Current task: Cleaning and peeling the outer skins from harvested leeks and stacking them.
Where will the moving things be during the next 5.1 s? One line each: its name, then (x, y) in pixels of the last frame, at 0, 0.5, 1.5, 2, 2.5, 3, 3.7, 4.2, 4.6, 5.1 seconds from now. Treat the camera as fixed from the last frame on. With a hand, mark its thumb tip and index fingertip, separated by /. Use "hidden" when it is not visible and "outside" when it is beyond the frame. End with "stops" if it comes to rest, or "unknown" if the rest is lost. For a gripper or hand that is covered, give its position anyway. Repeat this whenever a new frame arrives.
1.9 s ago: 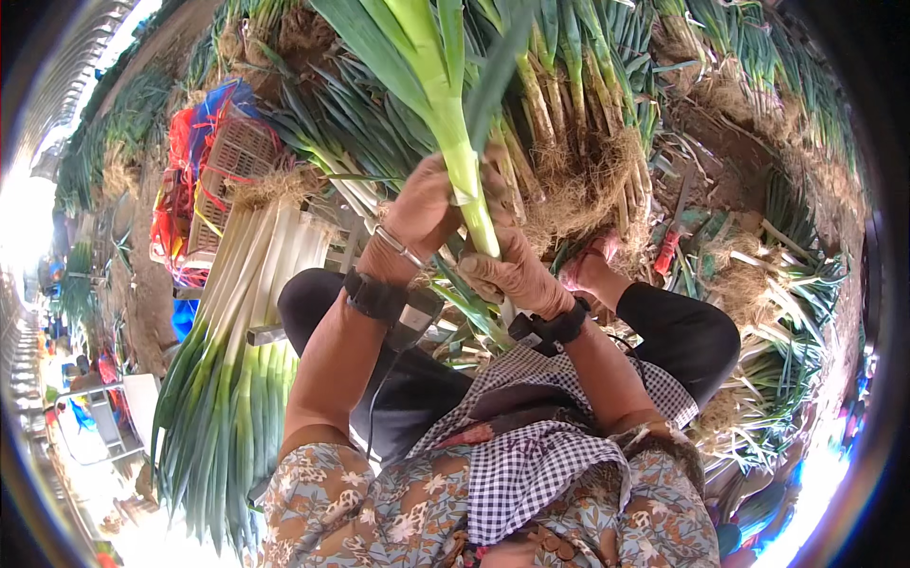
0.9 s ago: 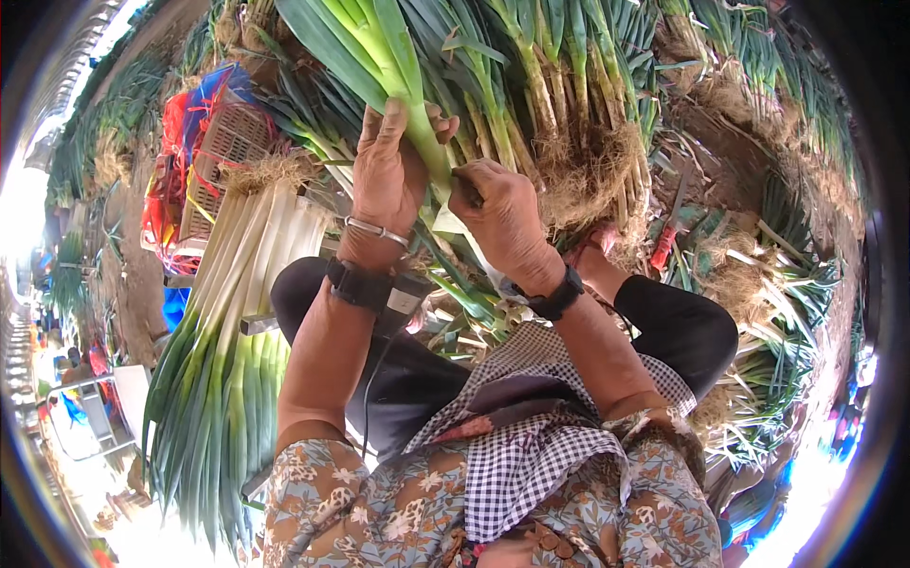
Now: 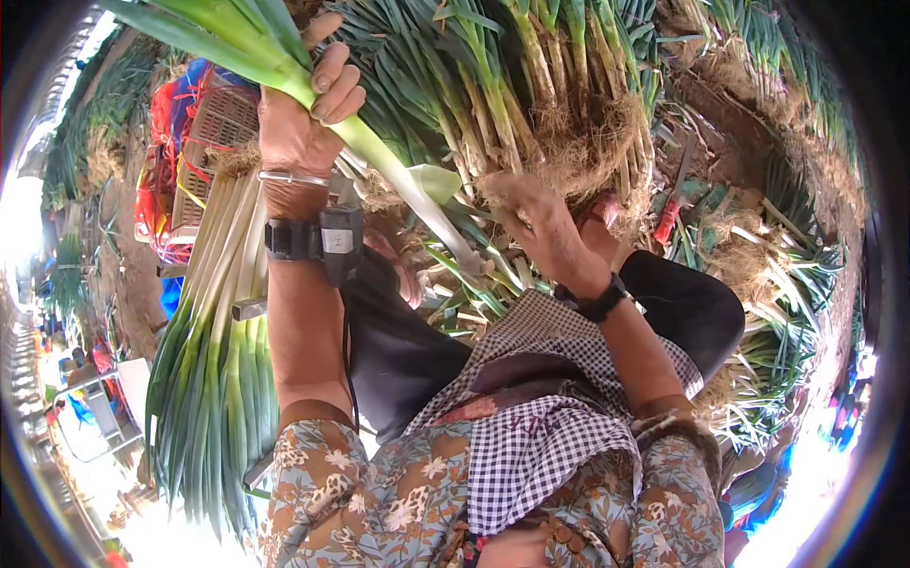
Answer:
leek with green leaves: (353, 131) (315, 141) (274, 153) (334, 163) (253, 115) (321, 121) stops
thick leek with green leaves: hidden (418, 176) (418, 176) (418, 176) (418, 176) (401, 148) (445, 131) (428, 111) (389, 113) (412, 119)
left hand: (289, 43)/(340, 17) (179, 84)/(260, 37) (153, 150)/(208, 95) (238, 97)/(299, 86) (209, 75)/(215, 93) (353, 98)/(356, 96) (399, 45)/(412, 45) (353, 30)/(388, 23) (294, 47)/(336, 37) (324, 60)/(342, 61)
right hand: (492, 218)/(489, 192) (517, 298)/(518, 294) (538, 251)/(548, 235) (457, 282)/(464, 267) (462, 237)/(468, 233) (425, 207)/(430, 211) (490, 150)/(457, 154) (564, 248)/(572, 243) (546, 163)/(515, 168) (519, 209)/(485, 209)

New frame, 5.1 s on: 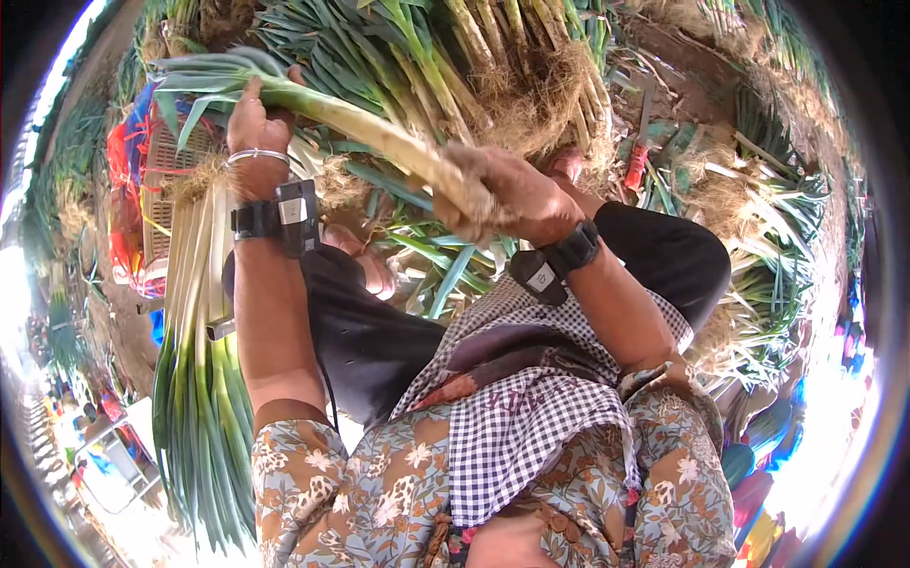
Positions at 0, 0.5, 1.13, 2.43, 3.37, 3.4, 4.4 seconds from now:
thick leek with green leaves: (334, 114) (376, 75) (463, 13) (334, 117) (356, 74) (349, 75) (276, 99)
left hand: (251, 73)/(270, 71) (344, 53)/(367, 38) (468, 182)/(471, 185) (245, 48)/(296, 23) (354, 46)/(400, 46) (347, 44)/(394, 43) (233, 63)/(264, 46)
right hand: (457, 181)/(425, 188) (409, 192)/(412, 177) (512, 96)/(489, 108) (485, 237)/(489, 228) (401, 160)/(400, 182) (400, 166)/(395, 187) (392, 194)/(396, 168)

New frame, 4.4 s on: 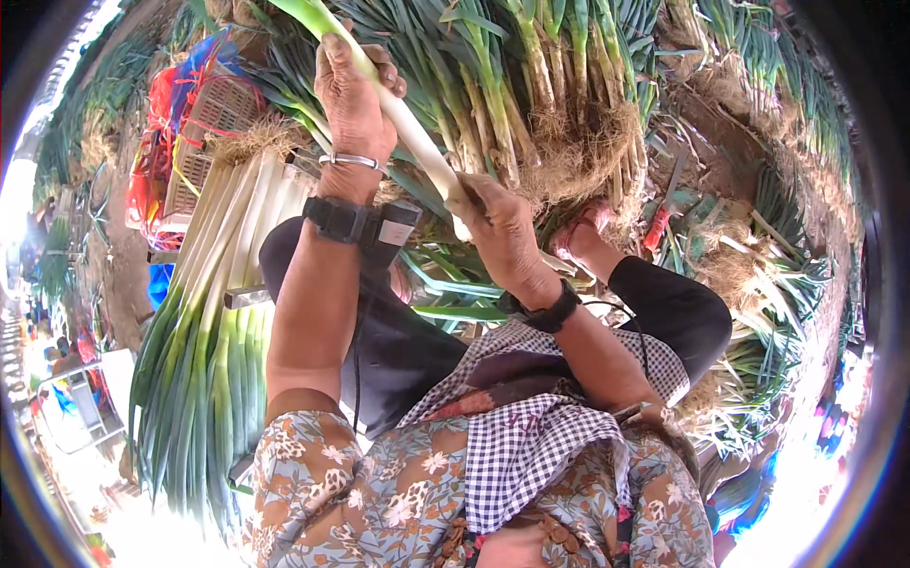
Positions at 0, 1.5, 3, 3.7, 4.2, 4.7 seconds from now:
thick leek with green leaves: (373, 82) (364, 80) (222, 287) (215, 280) (207, 277) (207, 277)
slender leek with green leaves: hidden hidden hidden (458, 101) (500, 96) (505, 100)
left hand: (330, 35)/(358, 29) (323, 45)/(358, 35) (202, 296)/(197, 270) (200, 298)/(195, 271) (208, 208)/(207, 199) (481, 87)/(492, 84)
right hand: (448, 204)/(454, 181) (500, 249)/(498, 229) (439, 240)/(437, 225) (457, 191)/(460, 183) (493, 143)/(495, 146) (502, 205)/(503, 209)

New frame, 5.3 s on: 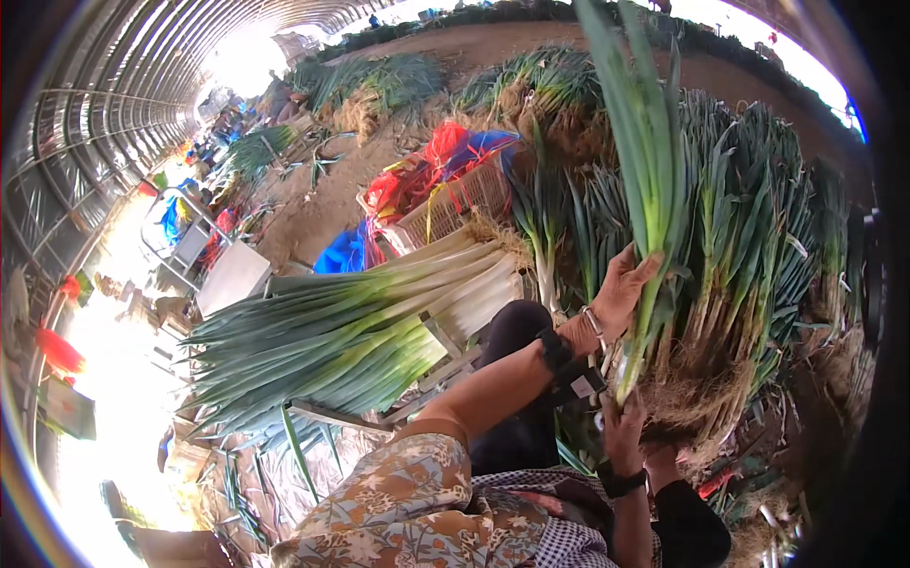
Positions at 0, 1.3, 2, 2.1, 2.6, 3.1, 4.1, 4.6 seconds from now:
slender leek with green leaves: (650, 284) (631, 277) (625, 303) (625, 301) (629, 305) (628, 301) (648, 305) (651, 295)
left hand: (657, 256)/(666, 247) (630, 252)/(636, 246) (624, 252)/(643, 255) (621, 240)/(648, 256) (636, 252)/(651, 255) (629, 248)/(652, 251) (644, 281)/(660, 300) (651, 346)/(654, 337)
right hand: (604, 396)/(615, 384) (635, 375)/(637, 368) (614, 360)/(618, 354) (616, 360)/(624, 349) (623, 361)/(630, 358) (615, 374)/(627, 370) (638, 381)/(623, 377) (646, 375)/(619, 373)

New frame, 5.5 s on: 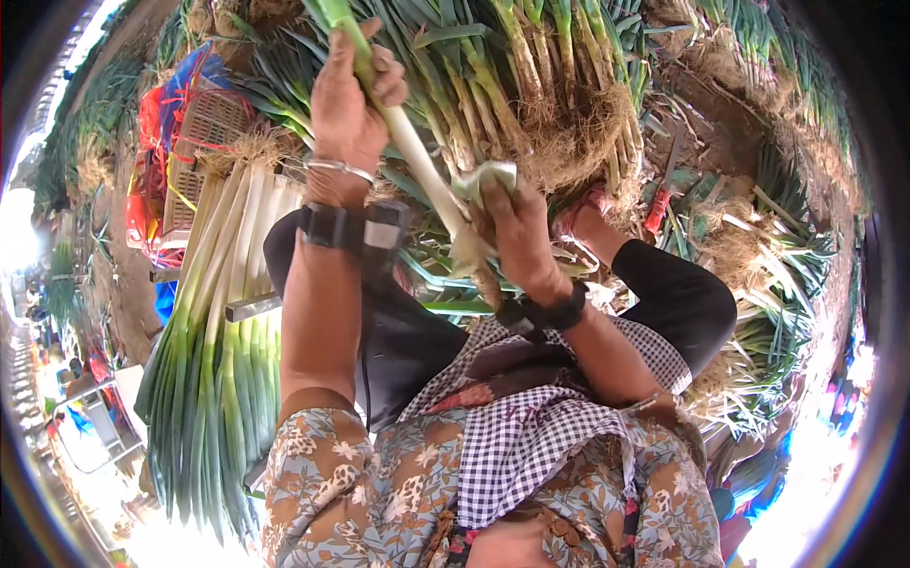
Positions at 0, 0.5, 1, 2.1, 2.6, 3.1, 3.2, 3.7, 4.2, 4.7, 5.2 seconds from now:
slender leek with green leaves: (387, 106) (365, 108) (298, 108) (334, 125) (360, 125) (424, 150) (428, 160) (421, 174) (418, 147) (411, 151) (389, 142)
leek with green leaves: hidden hidden hidden (445, 95) (466, 127) (465, 133) (467, 139) (468, 152) (466, 135) (451, 133) (438, 125)
left hand: (338, 34)/(386, 23) (310, 40)/(346, 38) (255, 56)/(275, 63) (334, 61)/(358, 83) (372, 61)/(386, 66) (463, 96)/(455, 99) (467, 106)/(458, 109) (439, 97)/(452, 94) (447, 83)/(440, 74) (434, 78)/(427, 75) (403, 66)/(388, 69)
right hand: (484, 186)/(470, 191) (485, 286)/(491, 270) (593, 361)/(590, 347) (460, 153)/(470, 137) (483, 202)/(481, 206) (501, 191)/(488, 163) (496, 175)/(478, 158) (493, 256)/(485, 248) (498, 212)/(507, 185) (476, 256)/(468, 248) (522, 303)/(525, 295)

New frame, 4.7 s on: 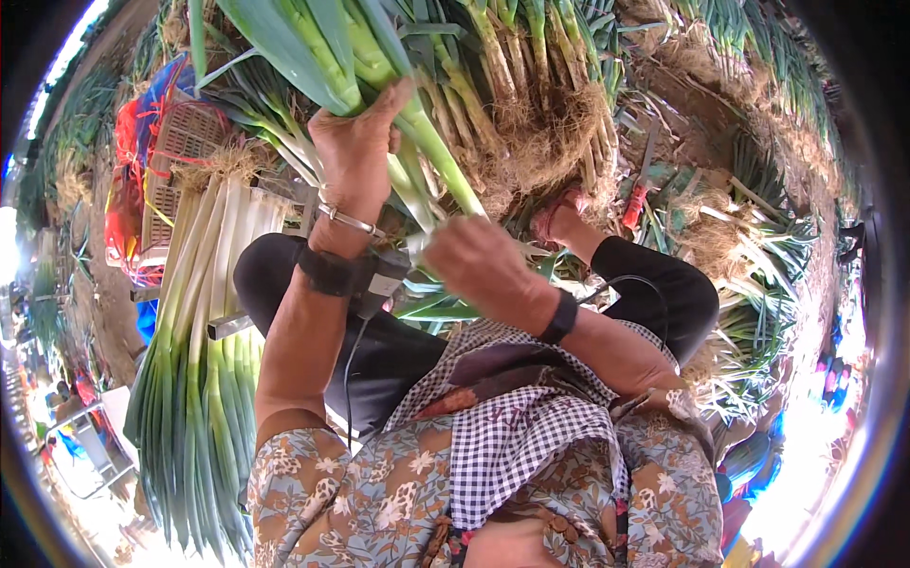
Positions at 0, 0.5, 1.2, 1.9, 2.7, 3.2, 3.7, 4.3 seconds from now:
slender leek with green leaves: (384, 159) (361, 151) (282, 146) (282, 132) (290, 133) (250, 140) (296, 147) (281, 166)
leek with green leaves: (424, 139) (410, 132) (293, 120) (295, 116) (309, 117) (255, 119) (297, 126) (294, 134)
left hand: (405, 84)/(398, 82) (374, 74)/(359, 77) (214, 77)/(222, 64) (240, 68)/(231, 65) (280, 78)/(261, 79) (193, 117)/(188, 126) (245, 103)/(235, 113) (233, 94)/(248, 90)
right hand: (453, 262)/(445, 254) (501, 305)/(503, 296) (470, 271)/(459, 247) (503, 203)/(500, 184) (534, 225)/(536, 216) (510, 158)/(500, 124) (395, 164)/(409, 149) (450, 272)/(449, 266)

